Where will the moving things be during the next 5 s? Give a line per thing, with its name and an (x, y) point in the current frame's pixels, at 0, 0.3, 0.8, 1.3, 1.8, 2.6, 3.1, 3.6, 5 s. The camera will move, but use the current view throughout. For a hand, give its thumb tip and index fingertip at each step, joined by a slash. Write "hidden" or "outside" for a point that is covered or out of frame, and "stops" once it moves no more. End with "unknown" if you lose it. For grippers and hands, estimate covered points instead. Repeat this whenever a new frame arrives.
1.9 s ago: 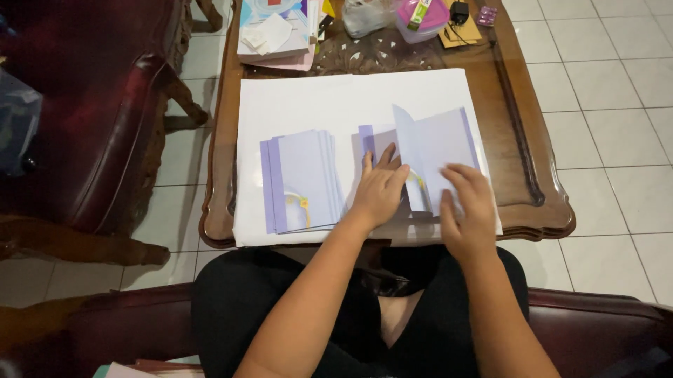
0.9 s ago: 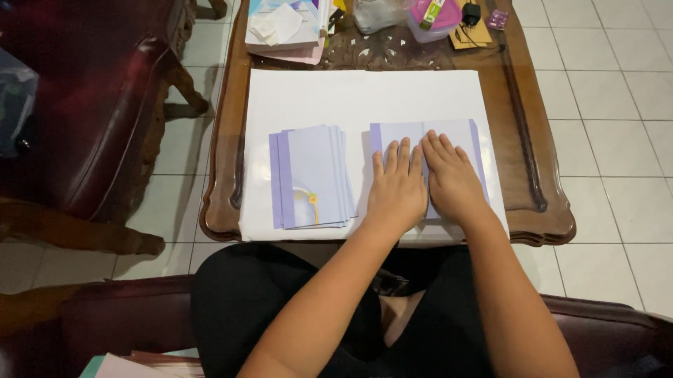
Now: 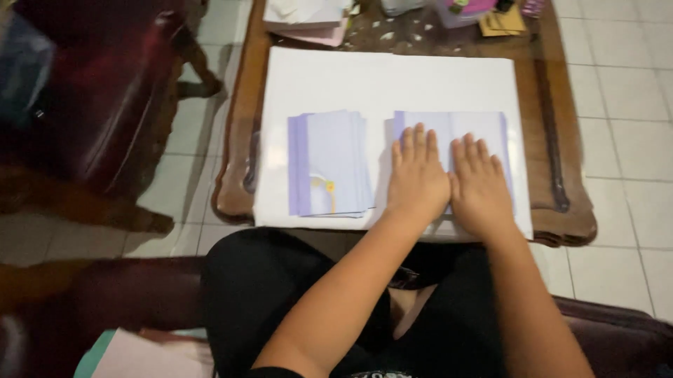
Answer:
left hand: (448, 173)/(430, 133) (441, 171)/(432, 135) (457, 117)/(454, 104) (444, 121)/(442, 99) (443, 123)/(440, 102) (448, 121)/(443, 99) (459, 157)/(461, 128) (447, 119)/(440, 88) (465, 225)/(473, 174)
right hand: (451, 175)/(456, 143) (449, 153)/(454, 125) (460, 198)/(460, 165) (457, 195)/(451, 162) (449, 161)/(448, 132) (461, 189)/(463, 158) (462, 188)/(467, 158) (453, 162)/(448, 131) (476, 157)/(483, 131)

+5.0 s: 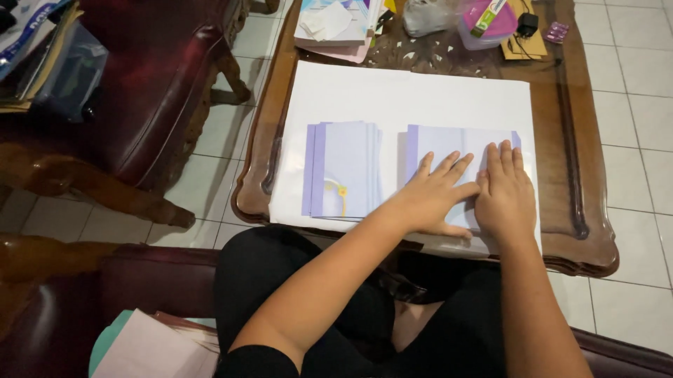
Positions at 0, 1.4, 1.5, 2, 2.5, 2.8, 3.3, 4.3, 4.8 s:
lavender invitation card: (463, 181) (325, 160) stops
left hand: (468, 238)/(479, 189) (467, 190)/(468, 156) (471, 196)/(475, 163) (469, 195)/(464, 157) (476, 177)/(468, 164) (473, 173)/(470, 163) (466, 173)/(473, 165) (455, 179)/(451, 148) (451, 183)/(451, 149)
right hand: (483, 172)/(492, 148) (484, 174)/(491, 146) (484, 174)/(493, 147) (511, 196)/(521, 189) (513, 187)/(498, 173) (495, 189)/(481, 179) (515, 193)/(506, 178) (476, 193)/(459, 168) (471, 165)/(455, 136)

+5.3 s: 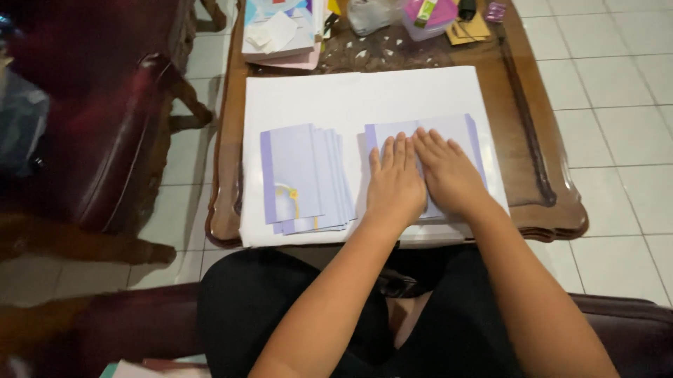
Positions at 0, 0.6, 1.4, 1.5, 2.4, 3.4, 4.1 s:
left hand: (415, 174)/(408, 143) (418, 130)/(420, 112) (421, 173)/(422, 145) (424, 195)/(425, 164) (415, 125)/(414, 106) (424, 141)/(425, 124) (434, 155)/(434, 130)
right hand: (428, 168)/(414, 139) (434, 197)/(425, 167) (431, 164)/(426, 138) (430, 165)/(427, 138) (428, 155)/(427, 129) (431, 165)/(439, 132) (436, 172)/(441, 143)

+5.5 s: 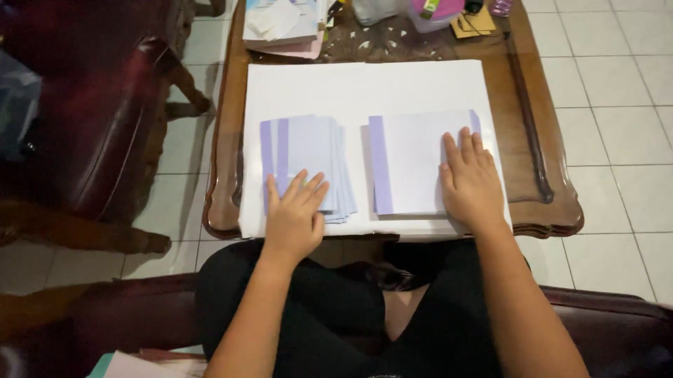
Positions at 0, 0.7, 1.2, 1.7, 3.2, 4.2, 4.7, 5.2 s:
left hand: (316, 211)/(329, 185) (437, 186)/(437, 151) (441, 186)/(432, 150) (431, 162)/(423, 164) (400, 148)/(384, 113) (418, 131)/(423, 109) (416, 132)/(411, 105) (413, 131)/(408, 106)
right hand: (444, 166)/(447, 138) (443, 164)/(453, 136) (465, 177)/(488, 174) (421, 192)/(417, 181) (433, 179)/(430, 162) (441, 190)/(427, 158) (433, 164)/(425, 134) (429, 140)/(415, 115)

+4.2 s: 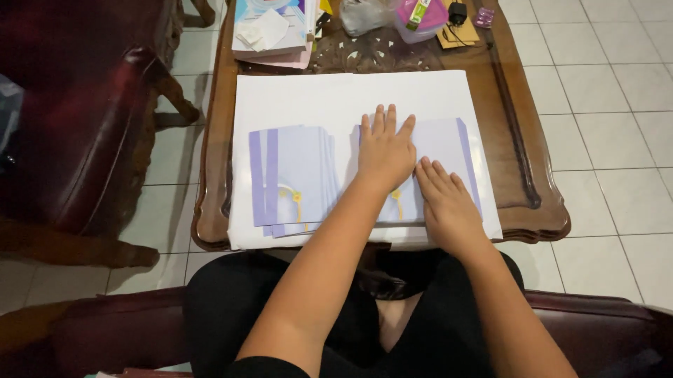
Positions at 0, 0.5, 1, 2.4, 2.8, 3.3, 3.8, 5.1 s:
left hand: (407, 142)/(411, 119) (405, 143)/(399, 116) (402, 142)/(396, 116) (407, 164)/(410, 140) (415, 143)/(414, 117) (409, 134)/(408, 110) (409, 135)/(407, 112) (445, 218)/(425, 172)
right hand: (431, 200)/(417, 168) (422, 174)/(414, 144) (418, 150)/(403, 126) (421, 165)/(416, 140) (422, 176)/(420, 149) (421, 175)/(416, 149) (420, 158)/(414, 134) (433, 156)/(426, 133)

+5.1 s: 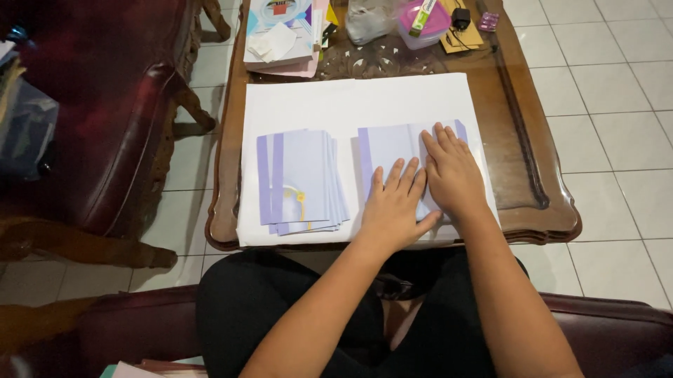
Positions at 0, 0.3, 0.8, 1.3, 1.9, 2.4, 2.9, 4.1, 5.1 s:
lavender invitation card: (414, 174) (415, 175) (405, 172) (344, 179) (292, 184) stops
left hand: (441, 215)/(423, 171) (440, 222)/(423, 174) (421, 219)/(419, 183) (339, 214)/(356, 190) (393, 197)/(397, 168) (424, 184)/(421, 152) (426, 185)/(419, 156) (408, 167)/(415, 168) (404, 170)/(402, 140)
right hand: (430, 156)/(424, 134) (432, 155)/(423, 134) (418, 166)/(405, 142) (419, 156)/(417, 133) (426, 150)/(422, 138) (441, 149)/(436, 141) (468, 185)/(475, 177) (470, 181)/(465, 163) (420, 160)/(407, 136)

